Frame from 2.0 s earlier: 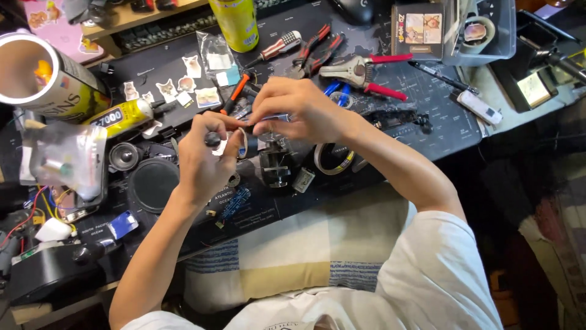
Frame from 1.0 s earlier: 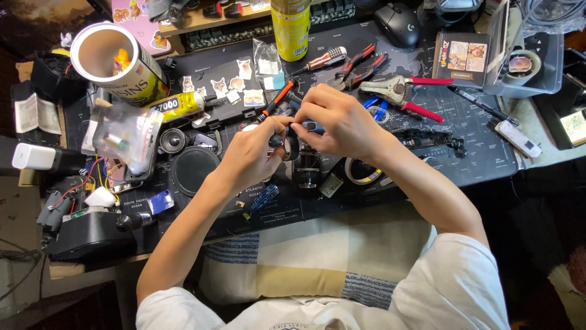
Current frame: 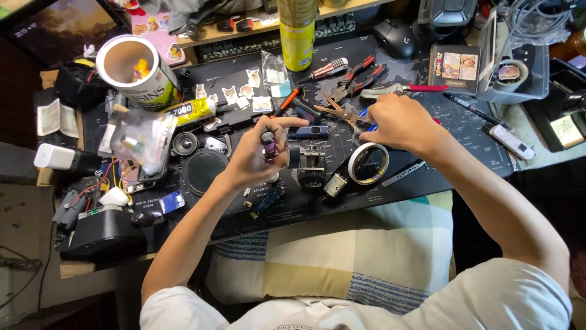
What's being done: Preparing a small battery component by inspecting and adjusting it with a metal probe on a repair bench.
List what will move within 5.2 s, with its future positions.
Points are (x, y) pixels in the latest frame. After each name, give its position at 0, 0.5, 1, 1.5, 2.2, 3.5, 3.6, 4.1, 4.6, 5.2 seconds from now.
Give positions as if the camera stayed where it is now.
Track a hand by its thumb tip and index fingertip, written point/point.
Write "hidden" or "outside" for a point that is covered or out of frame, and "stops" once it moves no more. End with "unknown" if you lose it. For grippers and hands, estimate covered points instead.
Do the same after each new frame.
purple battery with black taped ends: (269, 145) (262, 151) (263, 156) (260, 139) (265, 142) (245, 135) (253, 134) (275, 133) (277, 135) (278, 138)
small black tape roll: (291, 157) (288, 163) (292, 171) (284, 156) (280, 166) stops
scissors with pale handles: (350, 116) (386, 144) (348, 164) (350, 144) (339, 144) (356, 120) stops
left hand: (287, 149)/(279, 141) (271, 133)/(264, 149) (288, 160)/(270, 154) (281, 150)/(270, 138) (291, 144)/(274, 141) (282, 134)/(256, 134) (277, 140)/(263, 127) (285, 143)/(287, 112) (291, 148)/(275, 121) (292, 152)/(279, 124)
right hand: (363, 139)/(375, 124) (391, 160)/(391, 159) (369, 183)/(369, 176) (374, 157)/(376, 158) (364, 152)/(364, 146) (276, 122)/(272, 125) (280, 110)/(278, 113) (294, 116)/(289, 111) (286, 130)/(286, 126) (286, 129)/(287, 127)

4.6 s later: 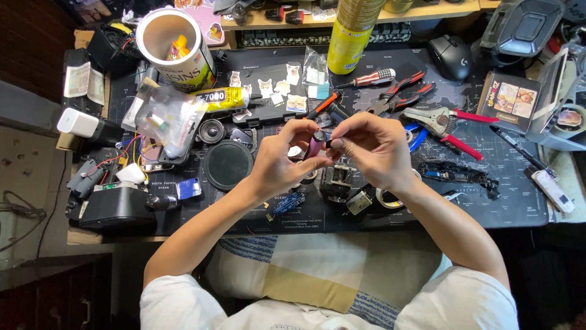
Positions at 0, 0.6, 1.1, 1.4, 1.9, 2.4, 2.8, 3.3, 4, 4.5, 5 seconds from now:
left hand: (329, 160)/(318, 129) (327, 163)/(321, 132) (325, 155)/(321, 134) (323, 154)/(317, 134) (321, 151)/(318, 135) (316, 145)/(318, 130) (321, 146)/(316, 131) stops

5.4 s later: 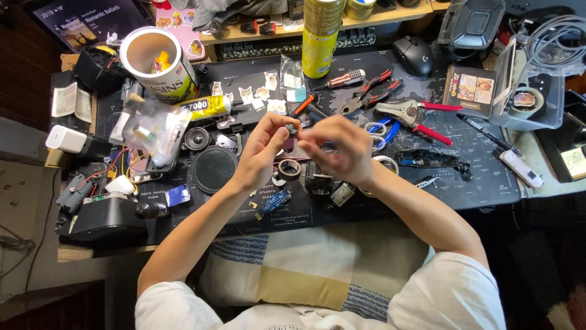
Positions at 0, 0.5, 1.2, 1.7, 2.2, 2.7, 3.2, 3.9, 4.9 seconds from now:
purple battery with black taped ends: (289, 137) (290, 137) (299, 135) (293, 138) (294, 141) (293, 140) (296, 141) (297, 145) (296, 156)
left hand: (286, 129)/(298, 122) (286, 134)/(298, 129) (297, 143)/(306, 123) (283, 148)/(290, 112) (287, 143)/(285, 128) (285, 145)/(287, 130) (256, 136)/(282, 133) (269, 137)/(286, 141) (283, 172)/(286, 154)
right hand: (299, 139)/(300, 132) (296, 139)/(298, 139) (304, 130)/(305, 135) (290, 147)/(294, 132) (292, 146)/(299, 141) (296, 143)/(301, 142) (296, 143)/(302, 140) (296, 148)/(301, 142) (295, 163)/(295, 158)

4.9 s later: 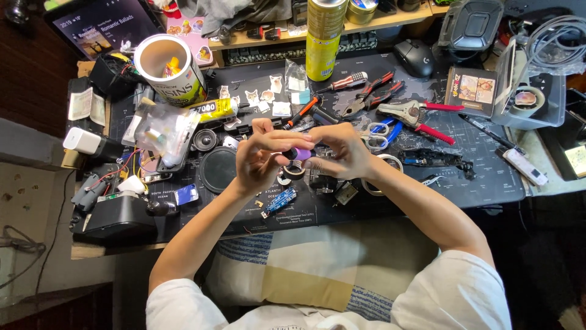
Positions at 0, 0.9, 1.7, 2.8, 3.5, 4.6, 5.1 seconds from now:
purple battery with black taped ends: (299, 153) (308, 143) (305, 145) (280, 193) (290, 220) (315, 232) (313, 230)
left hand: (286, 168)/(289, 151) (300, 151)/(295, 141) (293, 148)/(294, 143) (283, 201)/(273, 182) (296, 225)/(288, 210) (311, 246)/(289, 240) (306, 242)/(287, 240)
right hand: (298, 160)/(298, 155) (300, 150)/(308, 139) (311, 147)/(310, 136) (299, 202)/(302, 184) (296, 229)/(301, 219) (333, 234)/(346, 223) (329, 235)/(336, 220)

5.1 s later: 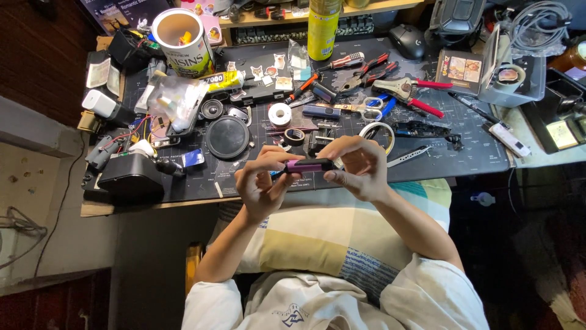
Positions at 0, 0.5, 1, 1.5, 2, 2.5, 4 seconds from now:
purple battery with black taped ends: (309, 166) (295, 152) (269, 154) (278, 150) (280, 154) (278, 152) (205, 132)
left hand: (302, 174)/(285, 171) (289, 157)/(281, 138) (274, 155)/(278, 143) (278, 152)/(282, 141) (282, 159)/(279, 143) (284, 159)/(276, 145) (204, 134)/(213, 128)
right hand: (323, 173)/(330, 159) (303, 166)/(308, 149) (308, 133)/(309, 130) (308, 132)/(297, 135) (312, 127)/(304, 131) (291, 147)/(288, 142) (374, 45)/(366, 38)

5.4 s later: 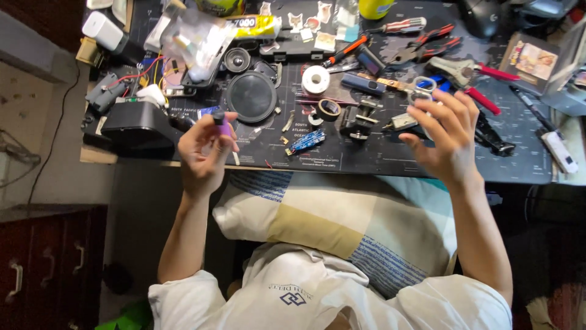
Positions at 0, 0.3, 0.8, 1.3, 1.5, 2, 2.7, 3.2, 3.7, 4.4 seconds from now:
purple battery with black taped ends: (223, 125) (266, 141) (264, 135) (271, 134) (277, 137) (240, 125) (216, 129) (121, 152) (122, 151) (145, 151)
left hand: (229, 138)/(234, 119) (274, 147)/(275, 139) (272, 141)/(272, 131) (279, 141)/(277, 131) (289, 145)/(283, 135) (241, 132)/(250, 117) (210, 136)/(225, 114) (109, 163)/(129, 138) (110, 165)/(126, 133) (139, 164)/(145, 135)
right hand: (396, 135)/(408, 110) (329, 163)/(324, 159) (294, 152)/(295, 150) (294, 150)/(295, 148) (296, 145)/(297, 145) (297, 152)/(296, 152) (321, 118)/(322, 101) (415, 112)/(420, 100) (432, 115)/(435, 104) (492, 144)/(511, 121)

